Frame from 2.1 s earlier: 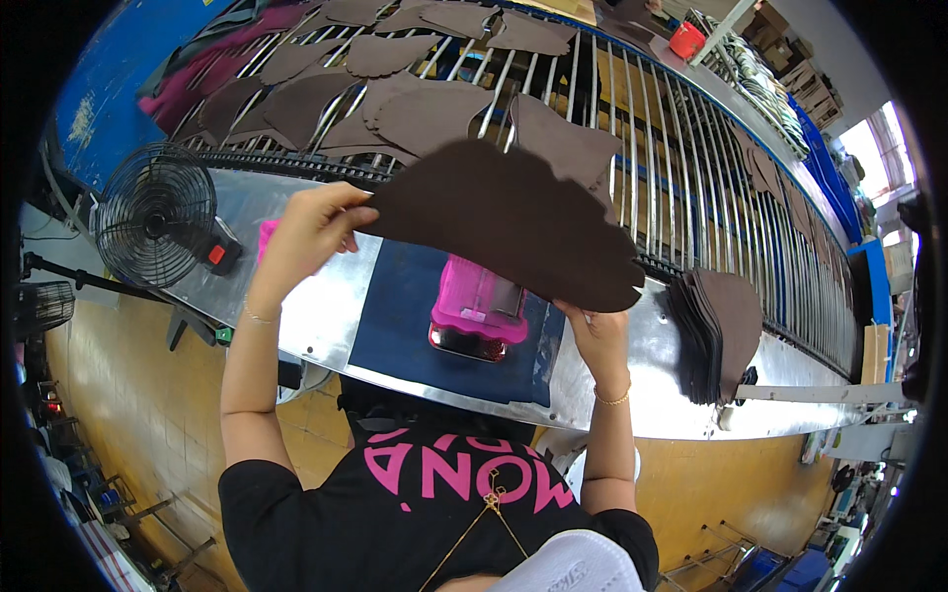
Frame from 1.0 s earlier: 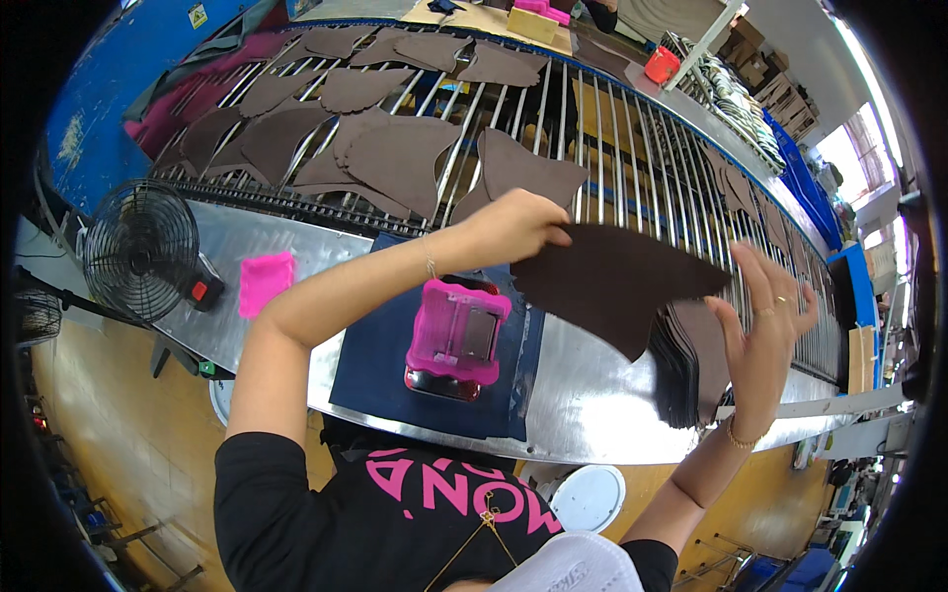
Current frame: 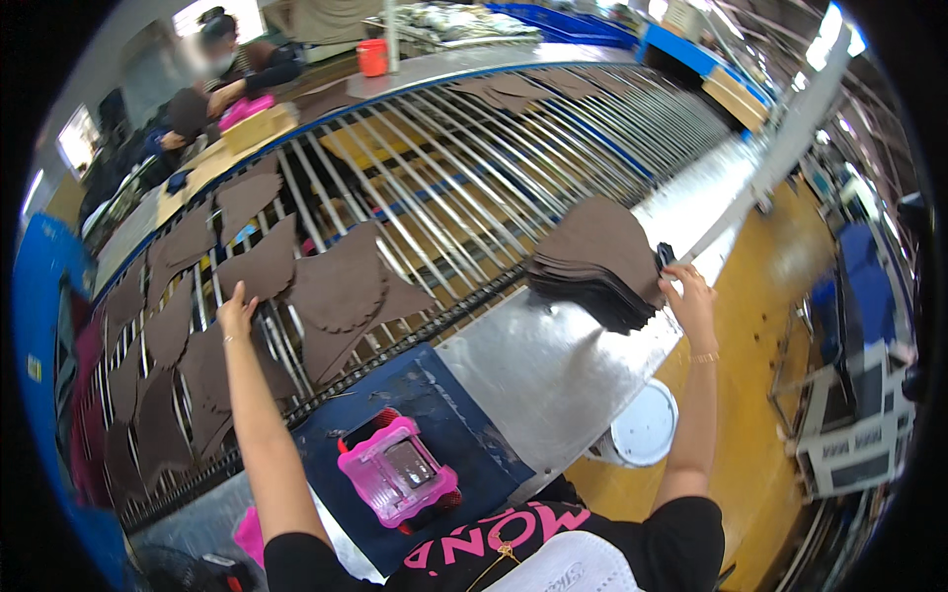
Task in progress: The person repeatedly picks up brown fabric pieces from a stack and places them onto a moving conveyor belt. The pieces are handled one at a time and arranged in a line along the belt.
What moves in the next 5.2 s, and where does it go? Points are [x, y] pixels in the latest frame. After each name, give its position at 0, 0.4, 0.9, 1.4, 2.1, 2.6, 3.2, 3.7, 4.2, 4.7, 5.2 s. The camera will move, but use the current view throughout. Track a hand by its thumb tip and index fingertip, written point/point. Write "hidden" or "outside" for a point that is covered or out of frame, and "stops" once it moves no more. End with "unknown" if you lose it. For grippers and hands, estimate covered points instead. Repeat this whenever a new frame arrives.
brown fabric piece: [261, 266] [235, 300] stops
brown fabric piece: [604, 244] [604, 244] [597, 238] [558, 189] [280, 406] [465, 402] [529, 282] [357, 271] [342, 304] stops
brown fabric piece: hidden hidden hidden [589, 278] [589, 278] [589, 278] [589, 278] [589, 278] [589, 278] [604, 256] [342, 352]
left hand: [239, 283]/[238, 292] [223, 314]/[205, 307] [231, 398]/[208, 372] [312, 411]/[281, 369] [217, 510]/[214, 502] [356, 476]/[348, 467] [449, 295]/[428, 291] [324, 302]/[322, 292] [301, 323]/[268, 308] [290, 364]/[268, 337] [309, 415]/[310, 395]
right hand: [660, 283]/[665, 271] [640, 278]/[654, 276] [635, 270]/[650, 271] [631, 248]/[623, 237] [403, 448]/[398, 441] [530, 395]/[526, 389] [639, 258]/[634, 250] [650, 272]/[665, 268] [639, 271]/[656, 274] [650, 261]/[649, 250] [525, 334]/[515, 319]

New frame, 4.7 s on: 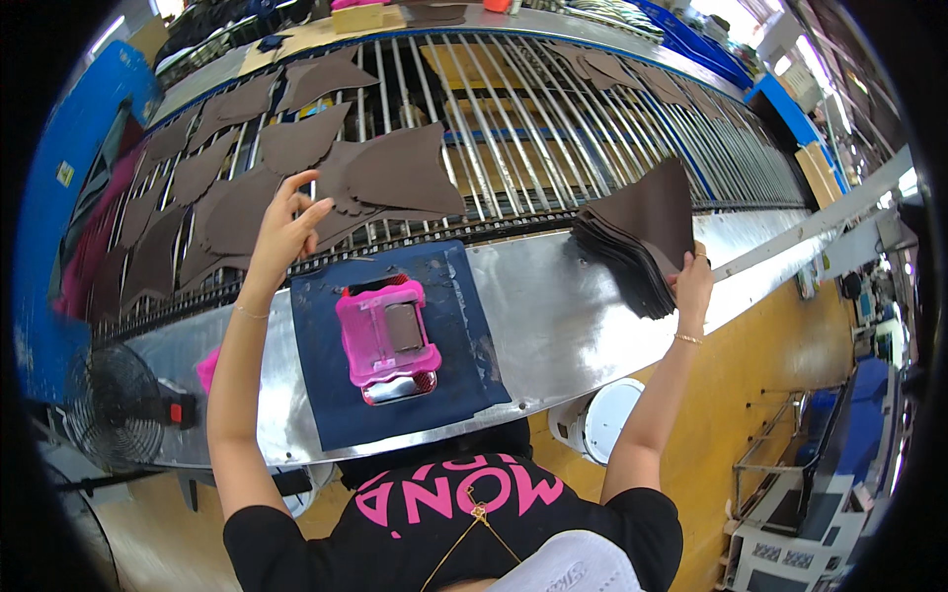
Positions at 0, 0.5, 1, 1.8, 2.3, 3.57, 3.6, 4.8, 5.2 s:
brown fabric piece: [652, 215] [440, 122] [318, 217] [606, 230] [517, 136] [503, 156] stops
brown fabric piece: hidden [655, 228] [655, 228] [655, 228] [655, 228] [655, 228] [655, 228] [649, 226] [514, 136]
left hand: [332, 201]/[320, 175] [338, 231]/[344, 221] [207, 319]/[207, 313] [483, 287]/[493, 217] [457, 122]/[454, 115] [431, 159]/[420, 144] [425, 162]/[415, 146] [329, 249]/[327, 223] [351, 230]/[339, 195]
right hand: [688, 256]/[691, 248] [564, 230]/[559, 218] [413, 312]/[413, 301] [689, 279]/[687, 272] [695, 186]/[701, 166] [666, 276]/[685, 278] [666, 275]/[684, 279] [685, 253]/[691, 252] [634, 212]/[639, 195]

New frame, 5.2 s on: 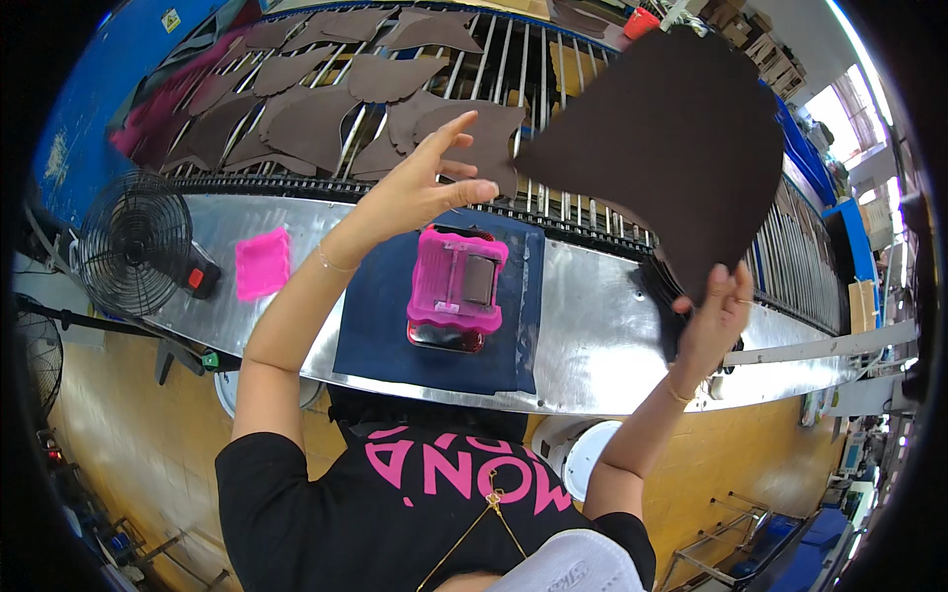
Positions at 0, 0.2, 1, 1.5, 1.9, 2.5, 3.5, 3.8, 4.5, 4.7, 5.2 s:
brown fabric piece: [674, 155] [517, 137] [543, 264] [655, 205] [585, 180] [572, 180] stops
brown fabric piece: hidden [710, 292] [710, 292] [710, 292] [710, 292] [712, 292] [542, 122] [430, 140] [599, 294] [641, 316] [582, 144]
left hand: [480, 169]/[477, 135] [346, 158]/[354, 156] [404, 244]/[403, 238] [530, 233]/[528, 218] [357, 178]/[359, 166] [357, 185]/[362, 167] [394, 174]/[397, 153] [274, 186]/[278, 181] [463, 265]/[460, 258] [523, 282]/[516, 275] [387, 166]/[386, 135]
right hand: [718, 267]/[724, 254] [571, 259]/[582, 247] [573, 321]/[573, 315] [707, 282]/[708, 272] [639, 210]/[641, 203] [735, 325]/[734, 327] [613, 240]/[619, 228] [483, 256]/[487, 246] [618, 342]/[621, 331] [674, 355]/[681, 344] [591, 188]/[593, 183]

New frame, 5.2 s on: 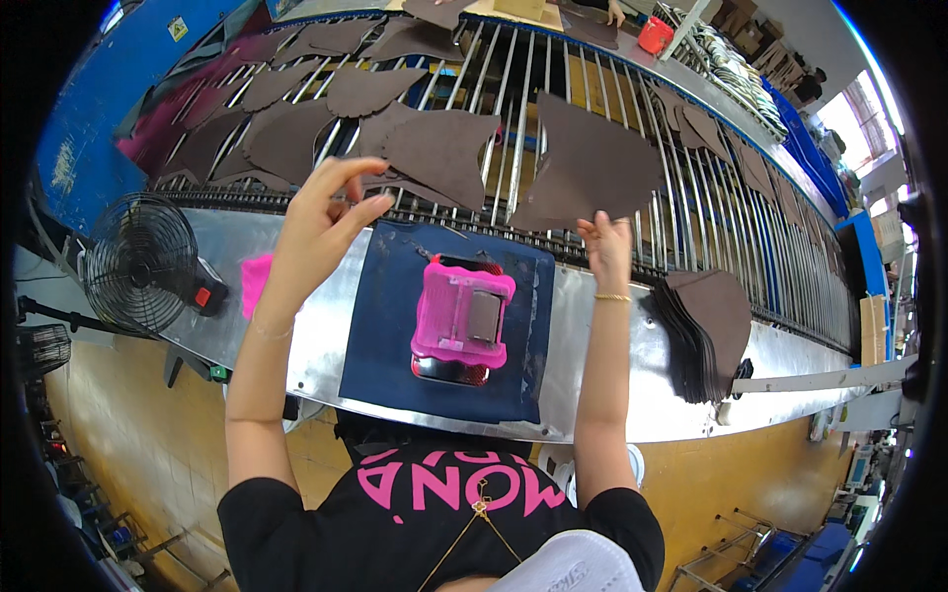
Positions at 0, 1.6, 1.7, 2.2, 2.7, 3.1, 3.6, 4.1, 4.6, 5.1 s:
brown fabric piece: [592, 166] [493, 189] stops
brown fabric piece: [715, 315] [672, 176] [581, 154] [448, 203] [599, 345] [676, 309] [564, 148] [533, 151] stops
brown fabric piece: hidden hidden [717, 317] [717, 317] [717, 317] [717, 317] [717, 317] [717, 317] [717, 317] [725, 253]
left hand: [387, 203]/[385, 169] [457, 209]/[455, 174] [429, 201]/[431, 176] [294, 234]/[290, 230] [478, 302]/[482, 293] [606, 217]/[614, 219] [487, 100]/[497, 43] [345, 205]/[330, 159] [387, 222]/[377, 174] [428, 246]/[417, 177]
right hand: [601, 211]/[604, 205] [724, 309]/[735, 292] [657, 292]/[668, 272] [502, 308]/[506, 297] [625, 381]/[630, 374] [710, 372]/[718, 367] [569, 196]/[580, 184] [571, 195]/[574, 200] [718, 370]/[733, 384] [745, 331]/[749, 312]

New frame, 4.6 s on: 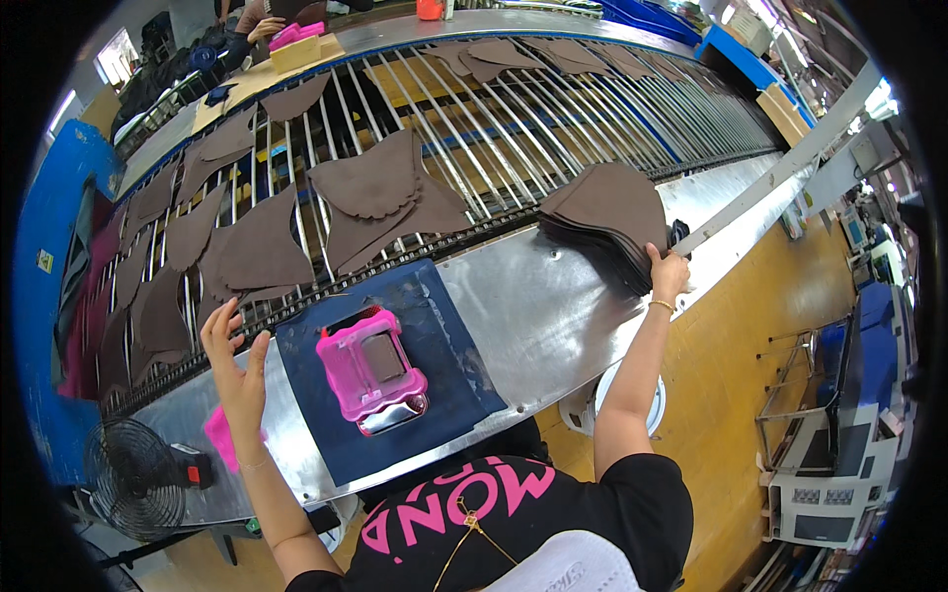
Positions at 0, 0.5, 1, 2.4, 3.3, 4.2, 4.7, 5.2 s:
brown fabric piece: [615, 207] [572, 150] [288, 251] [507, 235] [280, 161] [254, 188] stops
brown fabric piece: hidden [582, 221] [582, 221] [582, 221] [582, 221] [612, 201] [356, 205] [278, 286]
left hand: [263, 335]/[234, 303] [298, 335]/[253, 290] [192, 381]/[195, 373] [425, 249]/[423, 231] [281, 194]/[274, 185] [248, 238]/[253, 221] [273, 287]/[276, 258] [196, 388]/[200, 383]
right hand: [652, 248]/[675, 250] [634, 206]/[628, 187] [388, 328]/[387, 311] [632, 191]/[626, 177] [662, 247]/[666, 246] [664, 229]/[669, 225] [483, 274]/[497, 249] [393, 330]/[388, 331]

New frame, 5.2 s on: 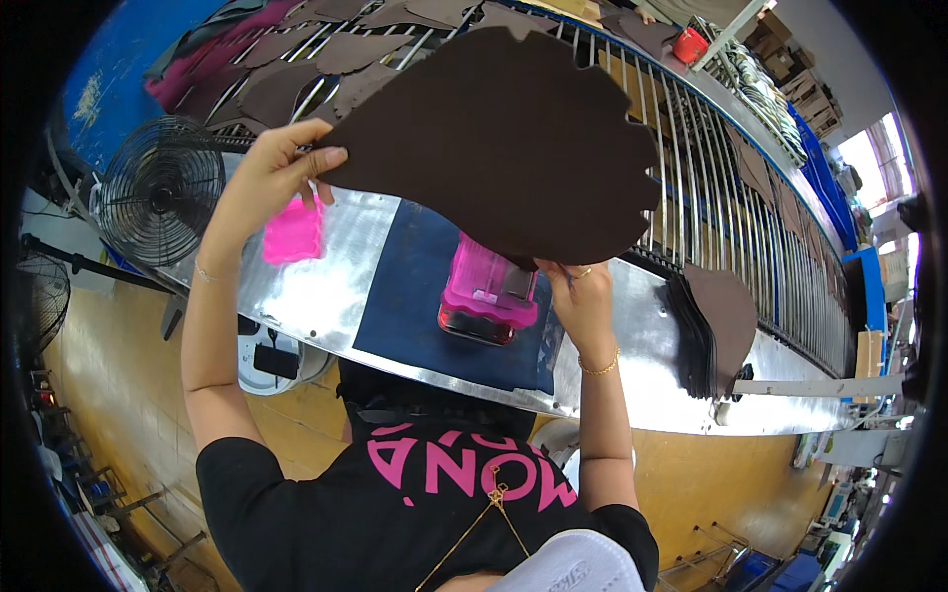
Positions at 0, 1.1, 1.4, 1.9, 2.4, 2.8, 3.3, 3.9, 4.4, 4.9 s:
brown fabric piece: [504, 145] [706, 214] [662, 173] [644, 176] stops
brown fabric piece: [724, 314] [724, 314] [724, 314] [724, 314] [736, 314] [764, 197] [482, 125] [588, 274] [696, 198] [643, 194]
left hand: [342, 153]/[345, 154] [514, 166]/[517, 151] [396, 159]/[400, 150] [389, 162]/[395, 154] [429, 186]/[437, 176] [522, 189]/[524, 163] [329, 145]/[333, 142] [466, 236]/[467, 228] [571, 236]/[569, 208] [417, 185]/[421, 163]
right hand: [545, 261]/[543, 258] [676, 294]/[694, 285] [637, 207]/[653, 209] [715, 302]/[719, 305] [737, 369]/[748, 367] [779, 303]/[789, 288] [526, 255]/[536, 239] [607, 328]/[609, 321] [733, 276]/[734, 269] [679, 225]/[686, 220]

